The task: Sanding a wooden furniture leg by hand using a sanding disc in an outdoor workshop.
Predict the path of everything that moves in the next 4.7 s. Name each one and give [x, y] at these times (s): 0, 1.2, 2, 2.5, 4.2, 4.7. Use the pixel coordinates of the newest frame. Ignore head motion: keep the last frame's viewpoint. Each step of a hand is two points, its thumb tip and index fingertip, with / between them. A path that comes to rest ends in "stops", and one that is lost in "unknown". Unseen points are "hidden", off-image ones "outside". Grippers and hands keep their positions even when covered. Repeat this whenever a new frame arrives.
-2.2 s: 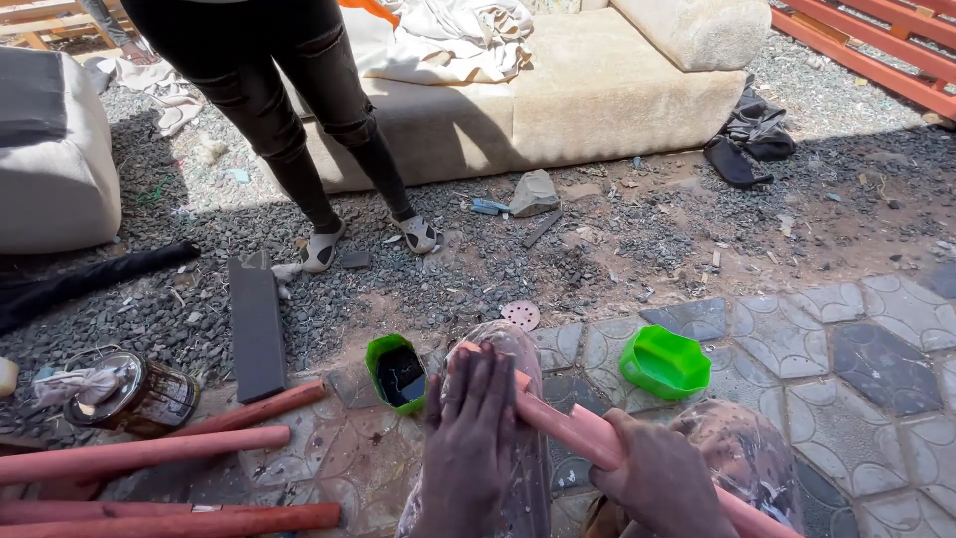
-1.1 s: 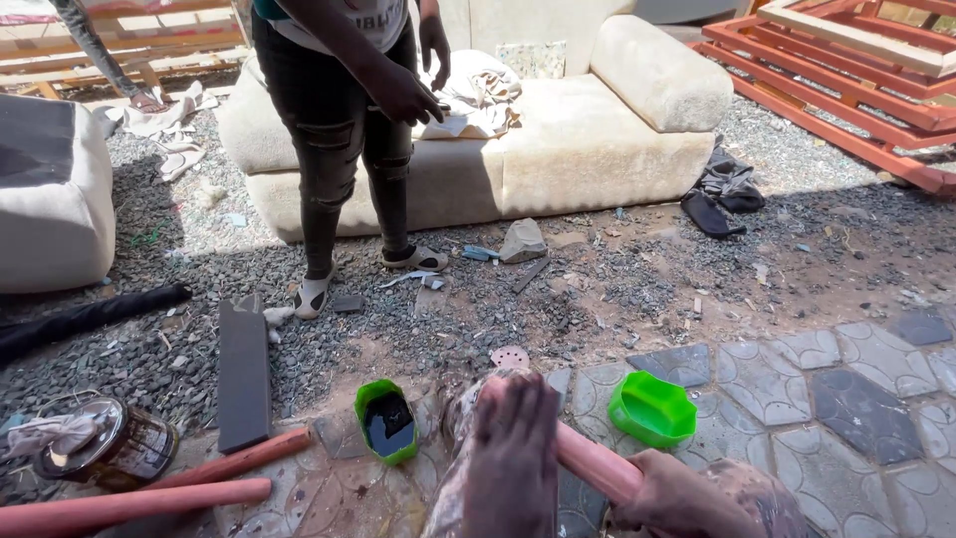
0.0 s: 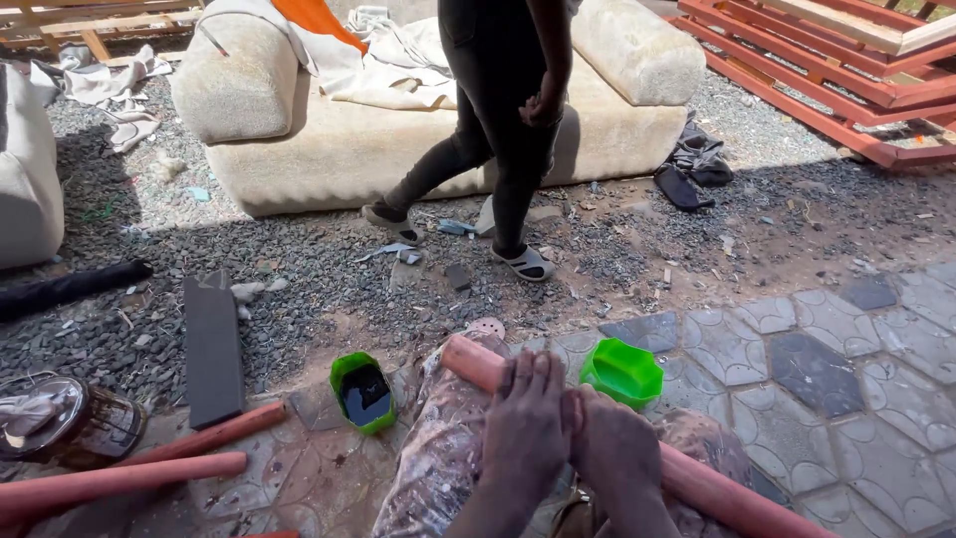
reddish wooden leg with a notch and round end plate: [672, 471] [644, 459] [636, 456] [640, 462] hidden hidden
left hand: [573, 392]/[550, 355] [493, 372]/[491, 338] [473, 370]/[463, 328] [511, 397]/[508, 351] [549, 384]/[545, 358] [479, 345]/[473, 319]
right hand: [574, 398]/[587, 417] [534, 444]/[544, 423] [540, 419]/[556, 414] [543, 417]/[555, 413] unknown

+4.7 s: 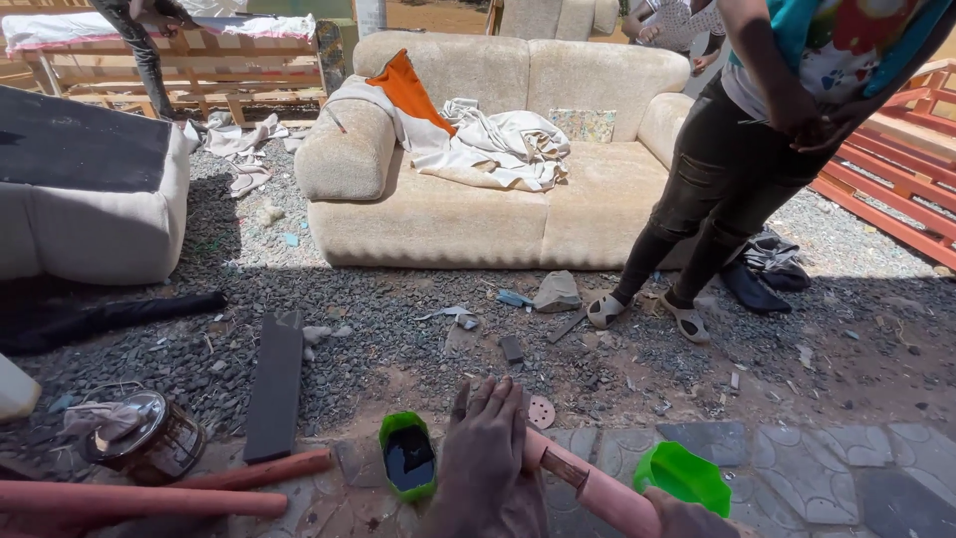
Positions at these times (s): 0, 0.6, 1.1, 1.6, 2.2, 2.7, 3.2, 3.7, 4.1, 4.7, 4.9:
reddish wooden leg with a notch and round end plate: hidden [688, 537] outside outside outside outside outside outside outside outside outside
left hand: [536, 423]/[531, 395] [536, 423]/[534, 389] [544, 455]/[542, 418] [552, 452]/[546, 422] [557, 459]/[556, 419] [531, 432]/[526, 402] [550, 463]/[551, 424] [570, 482]/[569, 439] [552, 459]/[548, 422] [563, 463]/[563, 422] [574, 472]/[571, 429]

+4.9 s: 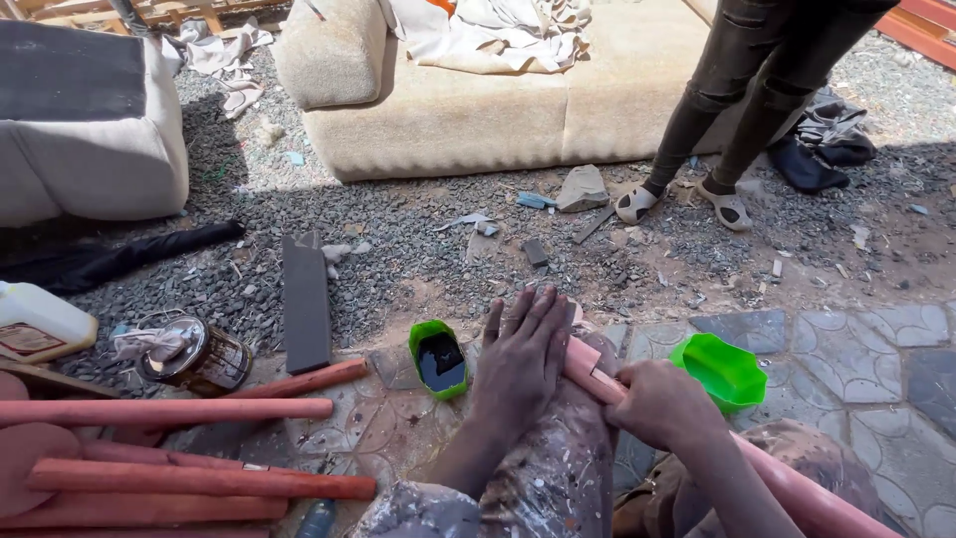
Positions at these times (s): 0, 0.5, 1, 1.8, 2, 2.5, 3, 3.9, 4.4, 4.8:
reddish wooden leg with a notch and round end plate: [754, 463] [739, 441] [714, 438] [609, 387] [639, 398] [658, 410] [712, 440] [657, 426] [707, 459] [709, 454]
folded gray sanding disc: hidden hidden hidden [577, 317] [579, 324] [587, 339] [594, 356] [530, 323] [497, 306] [566, 329]
left hand: [577, 346]/[574, 305] [586, 358]/[589, 321] [587, 360]/[584, 318] [575, 333]/[569, 293] [559, 324]/[560, 286] [573, 341]/[573, 305] [581, 362]/[583, 316] [514, 331]/[514, 288] [519, 341]/[512, 281] [551, 352]/[547, 306]
right hand: [612, 405]/[617, 399] [612, 381]/[631, 390] [613, 375]/[620, 374] [609, 404]/[611, 402] [602, 406]/[608, 408] [586, 386]/[593, 391] [599, 383]/[605, 358] [641, 448]/[646, 408] [597, 412]/[613, 382] [596, 400]/[610, 393]

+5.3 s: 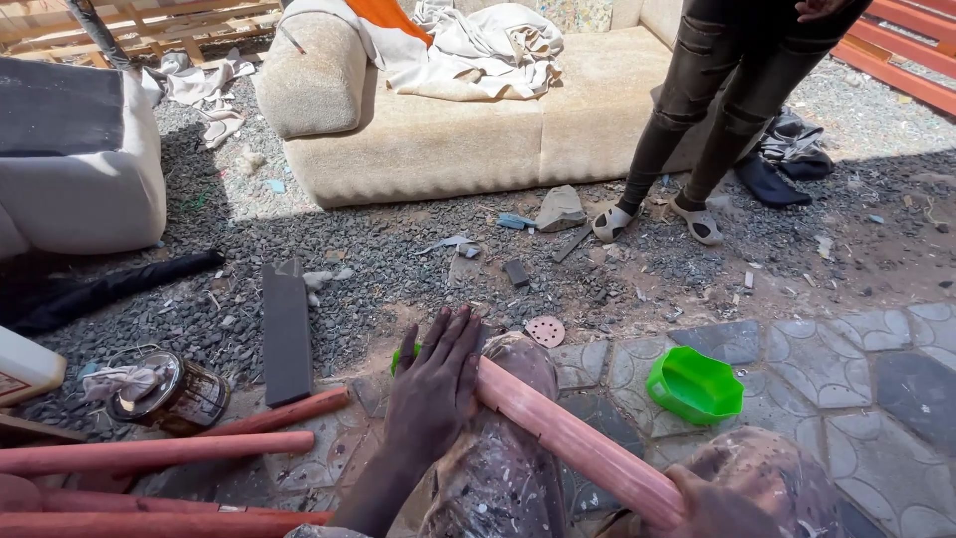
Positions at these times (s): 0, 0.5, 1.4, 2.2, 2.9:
reddish wooden leg with a notch and round end plate: [635, 483] [601, 447] [644, 462] [706, 501] outside
folded gray sanding disc: hidden hidden hidden [521, 364] [673, 480]
left hand: [475, 359]/[477, 315] [522, 395]/[521, 355] [502, 368]/[497, 333] [546, 395]/[548, 352] outside/[687, 478]
right hand: [659, 515]/[670, 490] [591, 461]/[609, 448] [662, 474]/[676, 454] outside [865, 459]/[902, 414]

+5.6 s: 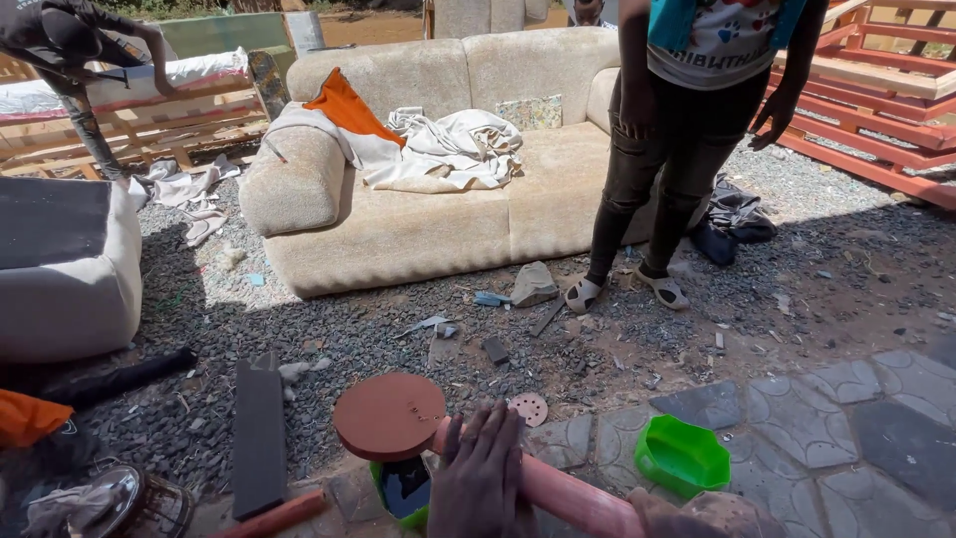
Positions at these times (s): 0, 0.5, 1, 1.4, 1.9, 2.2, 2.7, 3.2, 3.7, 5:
folded gray sanding disc: hidden hidden hidden hidden hidden hidden hidden [485, 414] hidden [234, 399]
left hand: [537, 459]/[530, 420] [526, 457]/[518, 416] [600, 498]/[589, 453] [561, 477]/[555, 438] [519, 450]/[508, 427] [530, 458]/[520, 419] [539, 464]/[525, 417] [490, 438]/[482, 398] [539, 483]/[523, 437] [260, 431]/[229, 370]

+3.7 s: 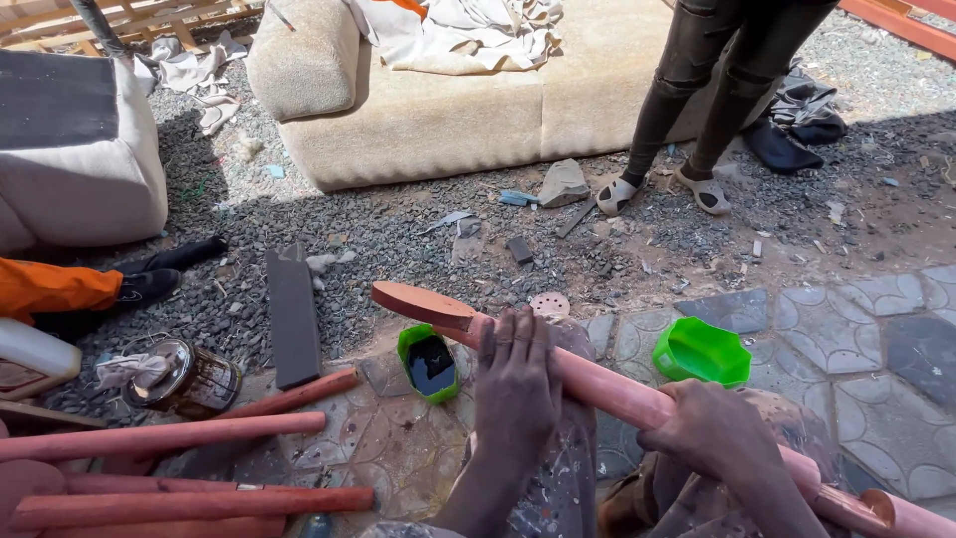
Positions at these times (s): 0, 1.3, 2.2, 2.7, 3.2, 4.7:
reddish wooden leg with a notch and round end plate: [642, 407] hidden hidden [616, 388] [619, 402] [653, 406]
left hand: [555, 364]/[542, 321] [281, 297]/[245, 233] [576, 377]/[576, 342] [566, 371]/[561, 334] [585, 394]/[581, 351] [620, 384]/[621, 344]

